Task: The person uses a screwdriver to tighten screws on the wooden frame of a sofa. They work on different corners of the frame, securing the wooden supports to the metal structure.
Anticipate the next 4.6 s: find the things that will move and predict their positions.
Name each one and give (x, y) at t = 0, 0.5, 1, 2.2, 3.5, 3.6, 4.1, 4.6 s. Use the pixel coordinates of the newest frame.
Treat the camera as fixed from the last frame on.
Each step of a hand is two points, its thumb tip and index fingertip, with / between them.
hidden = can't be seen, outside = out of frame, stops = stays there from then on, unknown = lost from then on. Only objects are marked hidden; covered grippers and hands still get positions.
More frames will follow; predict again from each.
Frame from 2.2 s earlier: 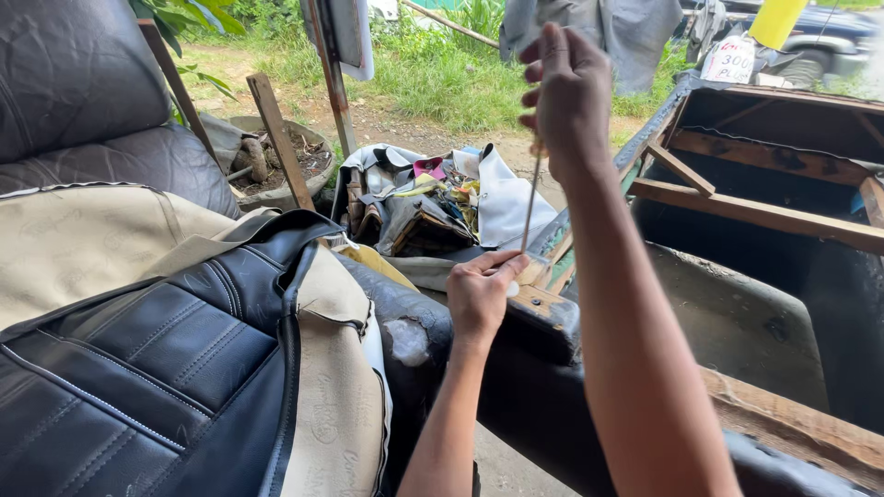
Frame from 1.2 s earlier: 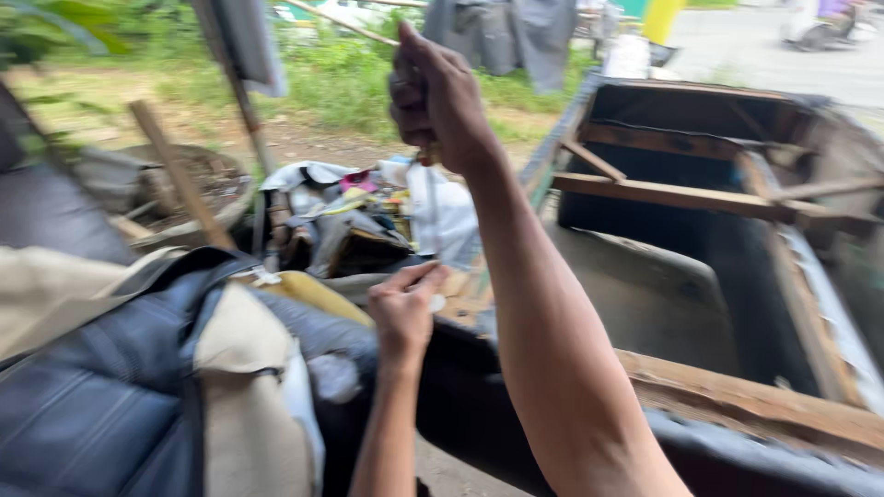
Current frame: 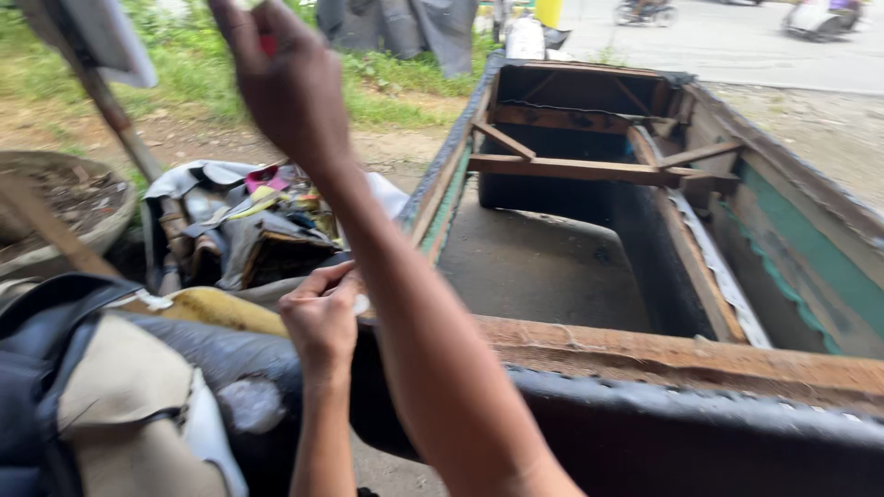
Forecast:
red-handled screwdriver: (271, 50) (345, 206) (329, 161) (332, 156) (324, 158) (329, 157) hidden hidden
right hand: outside/(245, 37) (278, 29)/(289, 37) (276, 5)/(281, 57) (310, 20)/(288, 58) (292, 5)/(296, 59) (295, 21)/(283, 58) (249, 54)/(263, 57) (240, 70)/(257, 64)

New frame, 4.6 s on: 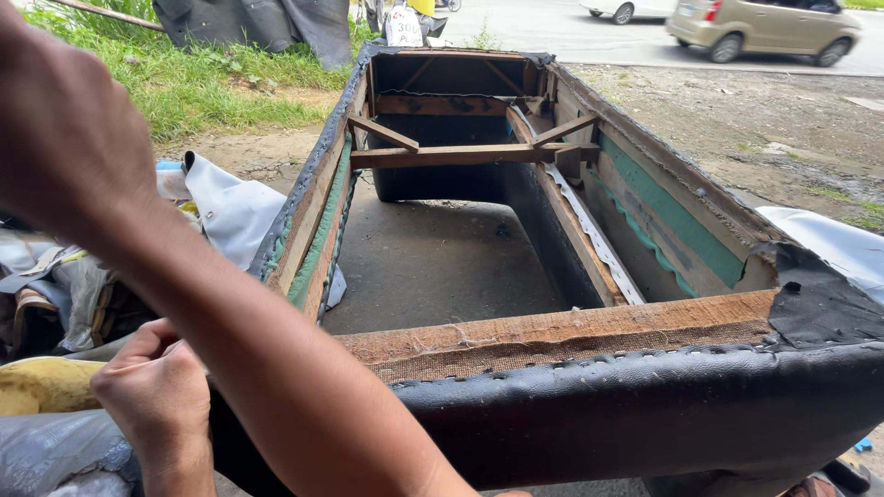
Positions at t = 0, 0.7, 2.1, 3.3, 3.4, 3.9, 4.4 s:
red-handled screwdriver: hidden (102, 194) (111, 189) (139, 198) (164, 254) (114, 172) (118, 176)
left hand: (199, 313)/(190, 308) (211, 310)/(203, 309) (217, 311)/(210, 311) stops
right hand: outside outside (32, 10)/(45, 77) outside/(18, 39) outside/(13, 20) outside/(25, 41) outside/(30, 44)

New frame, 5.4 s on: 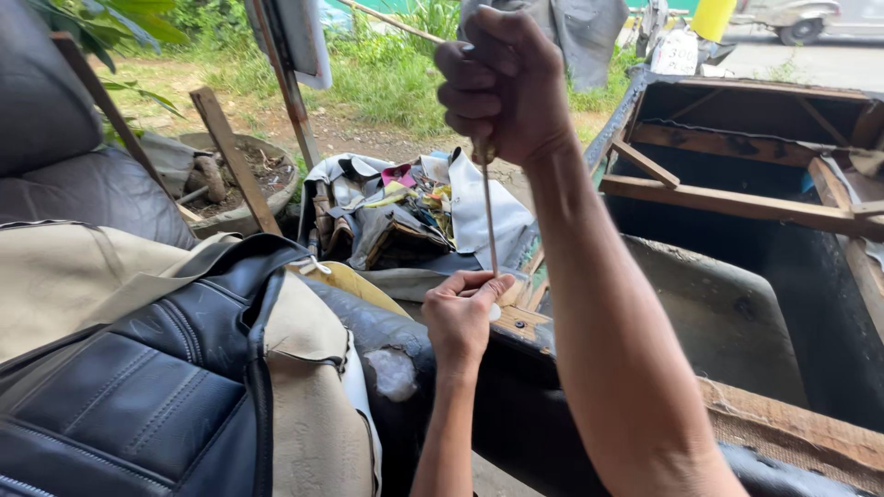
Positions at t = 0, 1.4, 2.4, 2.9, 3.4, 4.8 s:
red-handled screwdriver: (483, 160) (513, 155) (494, 155) (502, 150) (519, 147) (508, 143)
left hand: (507, 274)/(499, 272) (517, 274)/(506, 274) (511, 273)/(502, 272) (513, 272)/(504, 269) (509, 272)/(500, 271) (491, 253)/(492, 261)
right hand: (485, 9)/(507, 64) outside/(535, 40) (488, 31)/(481, 62) (468, 74)/(481, 58) (503, 84)/(500, 79) (452, 96)/(461, 81)

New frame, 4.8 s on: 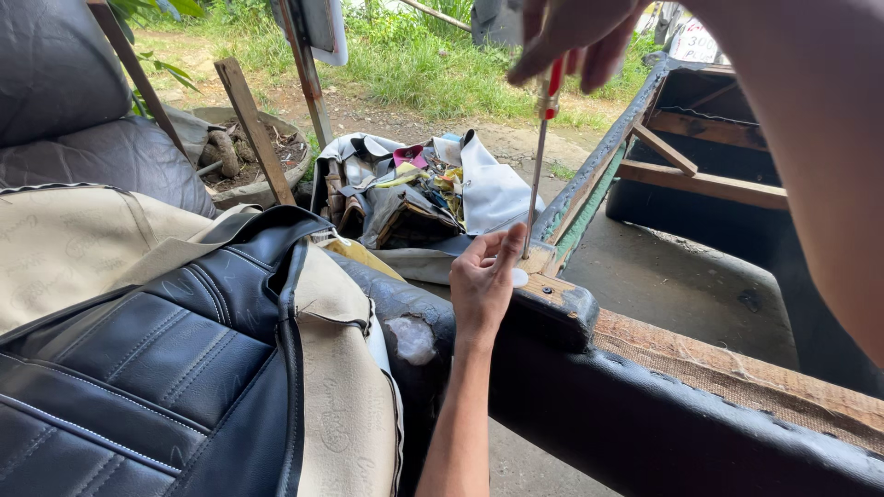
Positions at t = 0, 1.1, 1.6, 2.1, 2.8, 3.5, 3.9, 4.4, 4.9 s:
red-handled screwdriver: (544, 121) (537, 112) (549, 126) (534, 166) (529, 93) hidden hidden hidden hidden
left hand: (519, 231)/(517, 241) (526, 241)/(522, 235) (528, 242)/(522, 235) (531, 242)/(525, 239) (529, 237)/(520, 237) (548, 139)/(545, 142) (557, 159)/(554, 158) (585, 40)/(578, 40) (628, 76)/(629, 76)
right hand: (492, 70)/(501, 56) outside/(527, 14) outside outside outside (547, 103)/(532, 100) (564, 115)/(564, 108) (540, 47)/(548, 73) (551, 156)/(571, 165)

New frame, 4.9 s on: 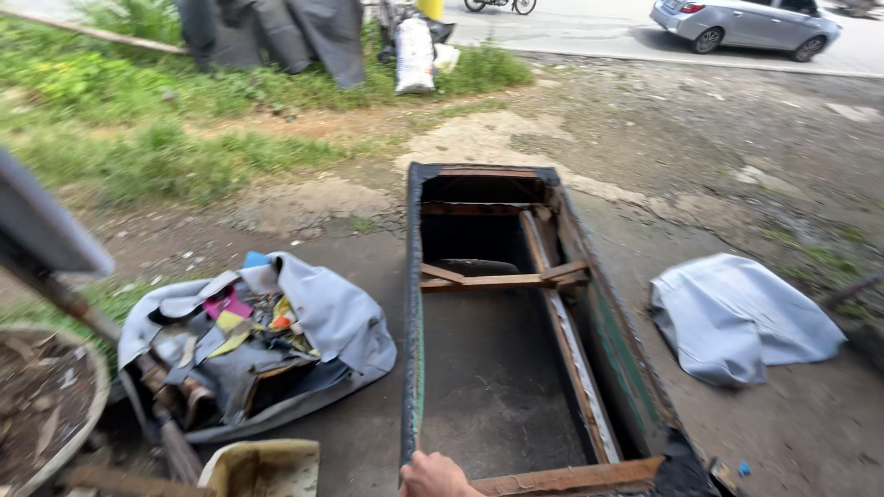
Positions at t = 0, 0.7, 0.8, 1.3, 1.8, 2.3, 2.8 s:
red-handled screwdriver: hidden hidden hidden hidden (445, 480) outside outside
left hand: (429, 450)/(427, 439) (427, 469)/(422, 466) (430, 471)/(427, 471) (440, 485)/(430, 459) (442, 493)/(425, 466) (449, 493)/(408, 494) (441, 496)/(407, 491)
right hand: (406, 482)/(415, 474) (419, 482)/(426, 463) (418, 478)/(426, 467) (434, 478)/(431, 460) (445, 475)/(450, 469) outside/(499, 493) outside

